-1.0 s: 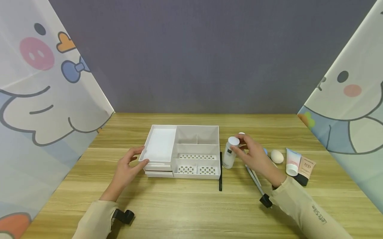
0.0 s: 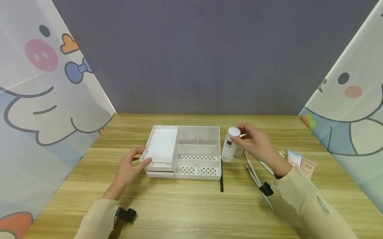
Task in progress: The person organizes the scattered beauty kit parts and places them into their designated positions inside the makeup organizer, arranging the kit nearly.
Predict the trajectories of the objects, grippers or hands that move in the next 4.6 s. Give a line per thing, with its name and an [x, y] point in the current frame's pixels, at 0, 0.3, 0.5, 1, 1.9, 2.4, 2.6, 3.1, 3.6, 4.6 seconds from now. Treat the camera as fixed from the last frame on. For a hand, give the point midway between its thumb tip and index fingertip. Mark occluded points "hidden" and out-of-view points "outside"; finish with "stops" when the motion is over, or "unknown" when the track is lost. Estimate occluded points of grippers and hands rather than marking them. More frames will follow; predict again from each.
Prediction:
white bottle with dark label: [230, 145] [230, 141] [230, 139] [225, 132] [212, 125] [204, 123] [200, 123] [193, 125] [188, 129] [184, 135]
right hand: [234, 135] [233, 131] [233, 128] [228, 120] [216, 111] [206, 109] [203, 109] [194, 113] [187, 119] [182, 131]

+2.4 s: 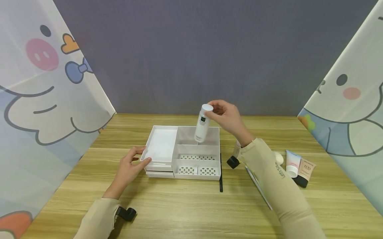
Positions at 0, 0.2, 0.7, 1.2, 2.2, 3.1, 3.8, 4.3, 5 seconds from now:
white bottle with dark label: [203, 123] [200, 123] [193, 125] [187, 129] [184, 135] stops
right hand: [206, 109] [203, 110] [194, 113] [187, 120] [181, 131] [180, 129] [185, 124] [197, 119] [219, 118]

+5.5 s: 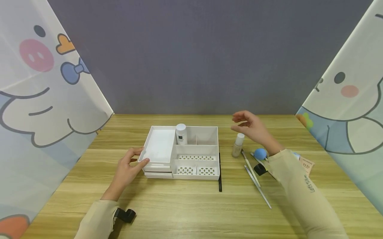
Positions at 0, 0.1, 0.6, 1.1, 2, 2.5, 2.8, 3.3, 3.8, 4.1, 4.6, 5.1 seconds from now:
small beige bottle with white cap: [238, 145] [238, 145] [238, 145] [237, 145] [238, 145] [235, 141] [234, 139] [230, 134] [224, 127] [220, 124] [212, 122] [204, 125]
right hand: [234, 121] [236, 123] [243, 131] [242, 137] [241, 138] [238, 134] [237, 131] [233, 125] [227, 118] [223, 114] [213, 112] [205, 115]

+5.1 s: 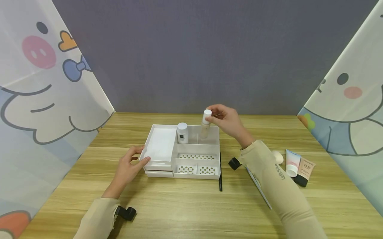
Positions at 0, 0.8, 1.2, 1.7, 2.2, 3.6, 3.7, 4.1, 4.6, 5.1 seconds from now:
small beige bottle with white cap: [205, 124] [195, 129] [194, 131] [193, 134] stops
right hand: [206, 115] [195, 121] [194, 124] [192, 129] [191, 134] [200, 126] [203, 126] [218, 123] [238, 122] [260, 124]

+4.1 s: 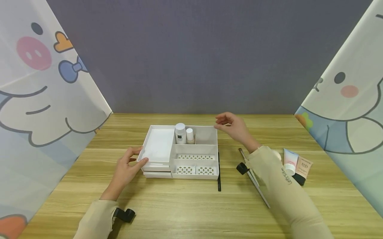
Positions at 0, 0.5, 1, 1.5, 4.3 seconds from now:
right hand: [216, 123] [236, 122] [258, 124] [279, 129] [296, 150]

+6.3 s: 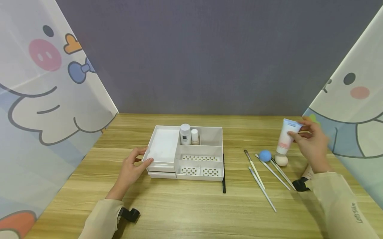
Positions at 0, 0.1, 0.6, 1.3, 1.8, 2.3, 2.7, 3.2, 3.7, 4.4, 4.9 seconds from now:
white tube with blue and pink print: [287, 136] [285, 135] [270, 134] [257, 132] [248, 130] [235, 129] [224, 129] [216, 130] [212, 133] [207, 137] [206, 139]
right hand: [298, 128] [295, 128] [281, 128] [267, 127] [257, 125] [243, 124] [232, 125] [223, 127] [217, 132] [212, 137] [210, 138]

